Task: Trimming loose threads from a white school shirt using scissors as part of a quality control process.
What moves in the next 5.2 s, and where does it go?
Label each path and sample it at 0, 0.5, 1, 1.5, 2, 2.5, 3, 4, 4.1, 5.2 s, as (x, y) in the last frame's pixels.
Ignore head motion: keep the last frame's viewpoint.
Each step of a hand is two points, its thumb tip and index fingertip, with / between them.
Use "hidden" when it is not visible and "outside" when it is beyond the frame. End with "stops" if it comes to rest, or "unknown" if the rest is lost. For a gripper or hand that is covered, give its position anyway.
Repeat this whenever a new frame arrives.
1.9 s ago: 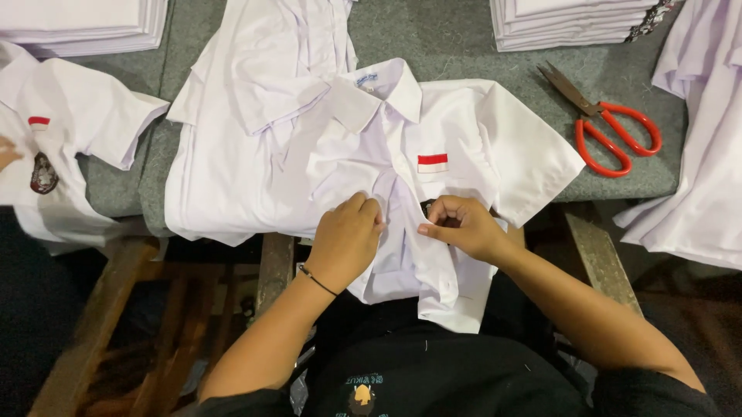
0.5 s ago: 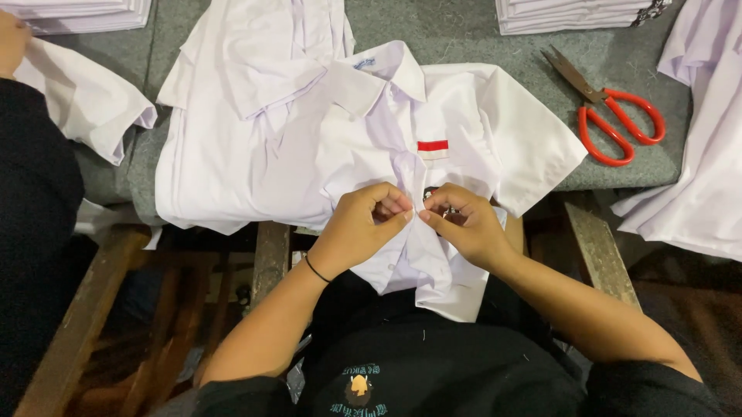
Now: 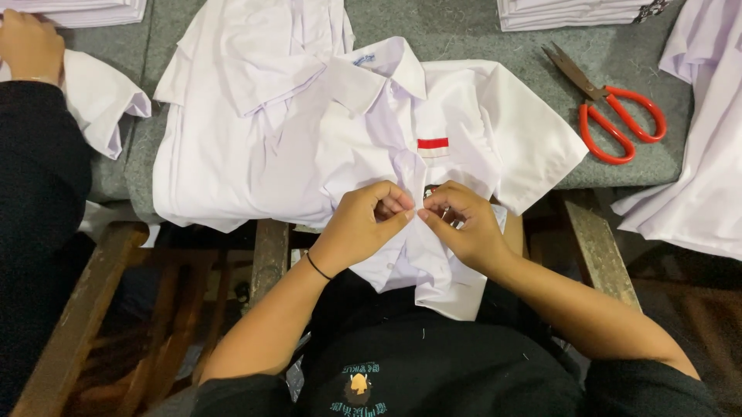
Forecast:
white school shirt with flag patch and crest: (423, 170) (423, 169) (424, 169) (423, 169) (422, 169) (424, 171) (425, 170) (423, 171) (421, 172) (405, 99)
left hand: (406, 213)/(408, 206) (407, 213)/(409, 202) (416, 211)/(404, 200) (417, 208)/(420, 192) (413, 211)/(423, 198) (406, 209)/(413, 216) (409, 212)/(421, 215) (385, 185)/(384, 176) (350, 158)/(345, 140) (292, 52)/(272, 5)
right hand: (421, 215)/(420, 210) (420, 213)/(422, 209) (420, 213)/(428, 209) (418, 216)/(423, 210) (419, 221)/(416, 215) (424, 217)/(423, 218) (430, 211)/(427, 213) (436, 193)/(443, 190) (456, 170)/(464, 170) outside

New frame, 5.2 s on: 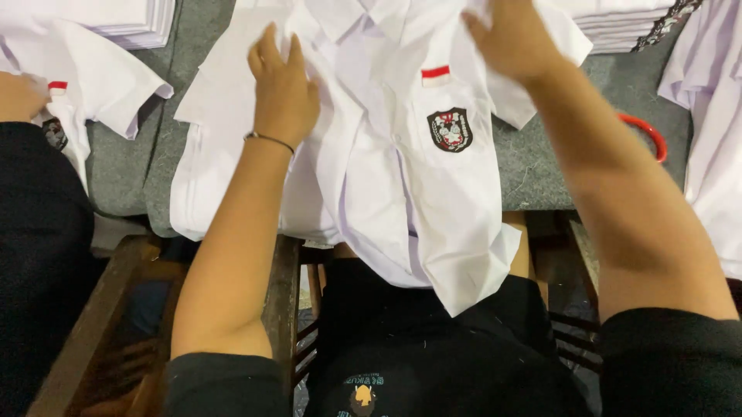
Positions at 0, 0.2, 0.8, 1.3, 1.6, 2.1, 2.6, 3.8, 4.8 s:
white school shirt with flag patch and crest: (415, 122) (414, 122) (413, 129) (411, 131) (409, 133) (410, 133) (410, 134) (406, 140) (415, 145)
left hand: (310, 78)/(294, 36) (361, 155)/(360, 136) (391, 219)/(383, 205) (399, 215)/(397, 205) (400, 214)/(399, 208) (400, 213)/(400, 210) (403, 211)/(403, 190) (396, 206)/(401, 216) (413, 271)/(400, 264)
right hand: (467, 15)/outside (402, 167)/(419, 157) (414, 212)/(414, 208) (411, 210)/(409, 207) (410, 211)/(406, 207) (408, 212)/(410, 205) (405, 212)/(409, 206) (411, 204)/(411, 208) (456, 261)/(462, 262)

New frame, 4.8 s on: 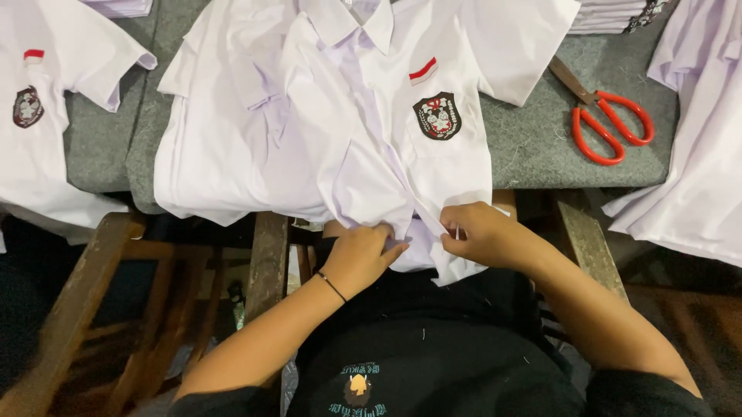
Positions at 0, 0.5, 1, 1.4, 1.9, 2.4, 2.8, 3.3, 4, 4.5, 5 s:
left hand: (401, 246)/(388, 240) (410, 230)/(398, 236) (445, 242)/(453, 228) (442, 244)/(443, 233) (434, 229)/(433, 220) (432, 229)/(428, 222) (431, 230)/(426, 226) (430, 232)/(423, 229) (433, 237)/(443, 211) (427, 227)/(419, 230) (412, 235)/(423, 241)
right hand: (444, 235)/(450, 237) (477, 211)/(468, 210) (463, 244)/(456, 225) (460, 232)/(466, 207) (444, 232)/(449, 197) (444, 229)/(445, 201) (438, 231)/(437, 214) (428, 228)/(427, 214) (432, 240)/(433, 227) (435, 235)/(435, 228) (440, 233)/(442, 232)

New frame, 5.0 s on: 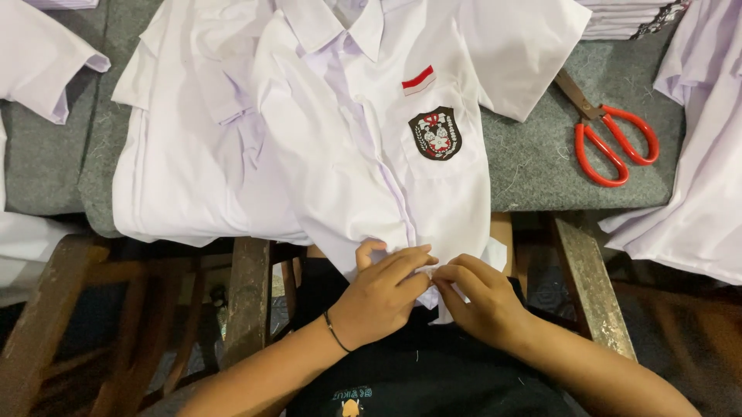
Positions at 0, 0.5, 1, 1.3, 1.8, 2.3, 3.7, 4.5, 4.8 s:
white school shirt with flag patch and crest: (399, 137) (394, 132) (396, 132) (393, 121) (401, 119) stops
red-handled scissors: (601, 124) (601, 124) (601, 124) (601, 124) (601, 124) (601, 124) (601, 124) (615, 129) (683, 200)
left hand: (407, 280)/(420, 287) (399, 274)/(417, 271) (386, 270)/(388, 263) (395, 267)/(411, 250) (395, 75)/(392, 55) (405, 82)/(399, 61) (402, 71)/(405, 69) (395, 55)/(400, 60) (401, 67)/(403, 69)
right hand: (439, 277)/(440, 278) (432, 264)/(435, 270) (426, 214)/(419, 197) (417, 63)/(407, 66) (406, 68)/(408, 62) (413, 63)/(416, 60) (460, 31)/(465, 18) (610, 146)/(631, 137) (656, 202)/(662, 224)

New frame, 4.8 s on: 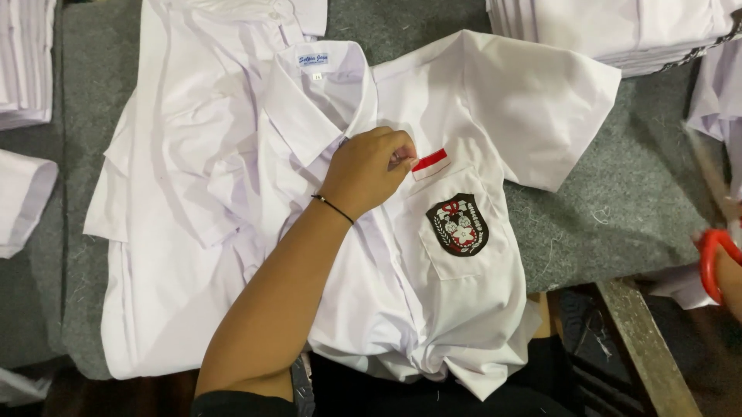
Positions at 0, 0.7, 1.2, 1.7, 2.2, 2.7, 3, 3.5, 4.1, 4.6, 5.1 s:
red-handled scissors: (721, 226) (525, 180) (508, 174) (507, 180) (509, 180) (509, 181) (509, 181) (509, 182) (509, 182) (508, 183) (518, 178)
left hand: (407, 161)/(409, 163) (395, 151)/(403, 162) (389, 145)/(395, 147) (392, 147)/(397, 149) (404, 155)/(407, 161) (403, 145)/(405, 156) (375, 159)/(401, 160) (383, 155)/(403, 158) (380, 154)/(404, 158) (379, 155)/(403, 159) (394, 146)/(404, 148)
right hand: (692, 232)/(700, 253) (529, 201)/(526, 160) (505, 199)/(514, 162) (498, 204)/(505, 160) (500, 206)/(508, 164) (500, 206)/(509, 168) (499, 204)/(513, 168) (499, 205)/(512, 167) (499, 206)/(513, 168) (501, 205)/(514, 170) (512, 194)/(523, 163)

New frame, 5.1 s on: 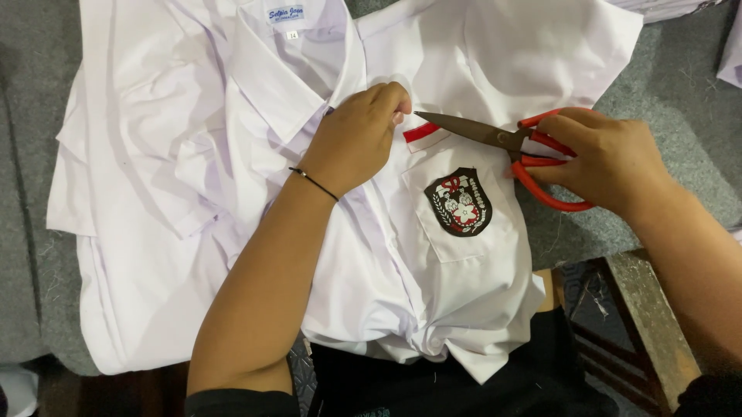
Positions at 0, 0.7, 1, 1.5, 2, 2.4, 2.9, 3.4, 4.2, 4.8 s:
red-handled scissors: (527, 147) (522, 151) (515, 149) (514, 149) (515, 150) (514, 152) (535, 145) (687, 149) (697, 142) (700, 153)
left hand: (386, 117)/(398, 118) (381, 124)/(396, 134) (377, 121)/(393, 126) (379, 116)/(392, 122) (381, 116)/(392, 121) (377, 119)/(391, 122) (387, 116)/(401, 116) (383, 97)/(382, 104) (452, 161)/(447, 93) (406, 123)/(420, 80)
right hand: (520, 166)/(535, 131) (522, 172)/(530, 130) (514, 175)/(522, 127) (510, 178)/(520, 132) (510, 178)/(518, 133) (506, 178)/(520, 137) (527, 170)/(551, 135) (650, 168)/(708, 146) (675, 158)/(706, 128) (450, 126)/(456, 129)

